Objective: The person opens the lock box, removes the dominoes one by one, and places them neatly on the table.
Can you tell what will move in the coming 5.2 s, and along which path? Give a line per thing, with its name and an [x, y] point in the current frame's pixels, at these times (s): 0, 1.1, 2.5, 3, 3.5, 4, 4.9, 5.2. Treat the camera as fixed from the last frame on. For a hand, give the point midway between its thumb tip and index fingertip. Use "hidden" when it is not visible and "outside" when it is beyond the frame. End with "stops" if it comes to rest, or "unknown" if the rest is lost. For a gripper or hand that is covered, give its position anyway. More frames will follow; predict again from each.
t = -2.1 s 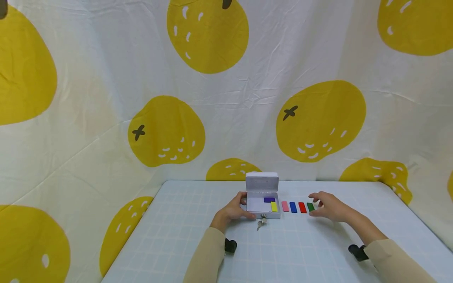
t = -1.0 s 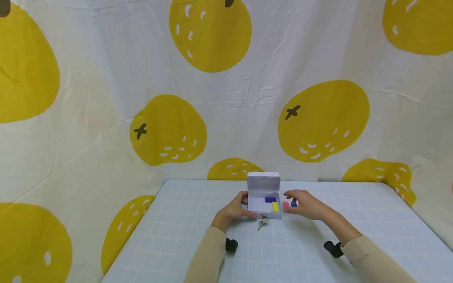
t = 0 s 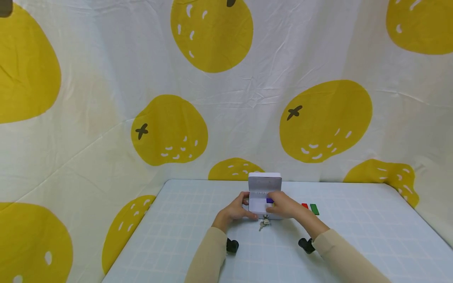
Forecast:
purple domino: [270, 200] [259, 203] [255, 205] [255, 205] [254, 205] [255, 203] [262, 201] [265, 201]
right hand: [265, 207] [261, 205] [254, 208] [252, 209] [252, 209] [251, 208] [259, 204] [262, 204]

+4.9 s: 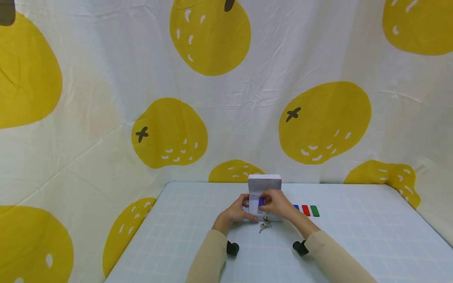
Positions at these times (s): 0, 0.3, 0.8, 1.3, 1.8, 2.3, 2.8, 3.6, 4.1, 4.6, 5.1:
purple domino: [262, 203] [265, 203] [275, 203] [282, 204] [293, 205] [306, 205] [321, 206] [323, 208] stops
right hand: [259, 206] [262, 206] [272, 207] [281, 208] [291, 210] [305, 210] [320, 210] [323, 212] [324, 213] [325, 213] [330, 212]

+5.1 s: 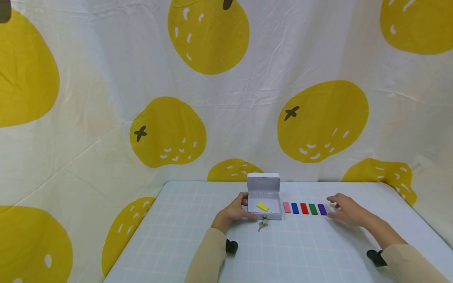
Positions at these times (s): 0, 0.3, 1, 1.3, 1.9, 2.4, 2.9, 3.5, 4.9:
right hand: [328, 210] [326, 210] [301, 207] [286, 205] [270, 205] [264, 207] [259, 207] [255, 209] [258, 205]

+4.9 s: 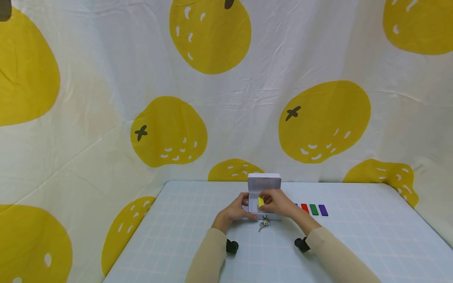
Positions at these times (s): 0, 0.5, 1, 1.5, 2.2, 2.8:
yellow domino: [261, 202] [269, 200] [279, 202] [288, 204] [307, 204] [327, 204]
right hand: [259, 205] [268, 204] [278, 206] [286, 209] [306, 208] [326, 209]

